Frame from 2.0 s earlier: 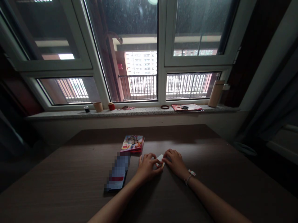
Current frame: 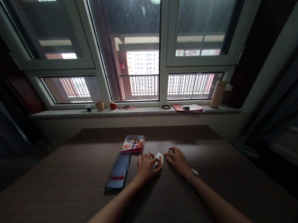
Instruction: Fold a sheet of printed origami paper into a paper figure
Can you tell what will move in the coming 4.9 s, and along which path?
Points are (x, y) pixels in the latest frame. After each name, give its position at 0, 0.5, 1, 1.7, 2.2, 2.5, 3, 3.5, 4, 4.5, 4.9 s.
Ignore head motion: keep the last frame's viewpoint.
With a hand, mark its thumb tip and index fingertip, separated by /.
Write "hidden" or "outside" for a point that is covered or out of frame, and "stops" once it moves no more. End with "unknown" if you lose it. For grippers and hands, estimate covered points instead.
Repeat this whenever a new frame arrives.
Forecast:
right hand: (167, 157)/(164, 155) (164, 158)/(164, 158) (163, 161)/(164, 157) (162, 170)/(164, 158) (163, 166)/(164, 158) (162, 166)/(164, 158) (164, 158)/(165, 156) (165, 158)/(165, 157) (168, 156)/(165, 156) (165, 161)/(163, 160) (165, 161)/(162, 159)

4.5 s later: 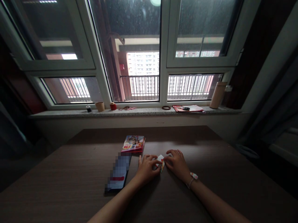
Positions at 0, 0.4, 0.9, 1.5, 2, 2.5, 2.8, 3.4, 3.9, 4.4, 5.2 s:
left hand: (161, 169)/(163, 164) (160, 169)/(163, 164) (160, 168)/(161, 161) (155, 166)/(158, 162) (157, 165)/(158, 165) (158, 164)/(158, 165) (159, 166)/(159, 160) (159, 163)/(159, 161) stops
right hand: (166, 161)/(164, 161) (165, 162)/(162, 160) (165, 164)/(161, 161) (164, 165)/(161, 162) (163, 169)/(162, 167) (163, 166)/(162, 168) (164, 165)/(162, 166) (163, 165)/(162, 166) (162, 163)/(164, 163) stops

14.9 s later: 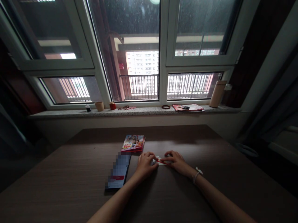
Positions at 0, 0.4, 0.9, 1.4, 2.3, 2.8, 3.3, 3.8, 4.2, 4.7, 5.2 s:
right hand: (168, 163)/(161, 161) (162, 162)/(162, 161) (162, 163)/(162, 161) (165, 163)/(161, 160) (161, 164)/(162, 161) (162, 163)/(161, 160) (165, 163)/(161, 160) (167, 162)/(162, 161) (166, 166)/(162, 165) (162, 164)/(160, 164) (162, 162)/(160, 162)

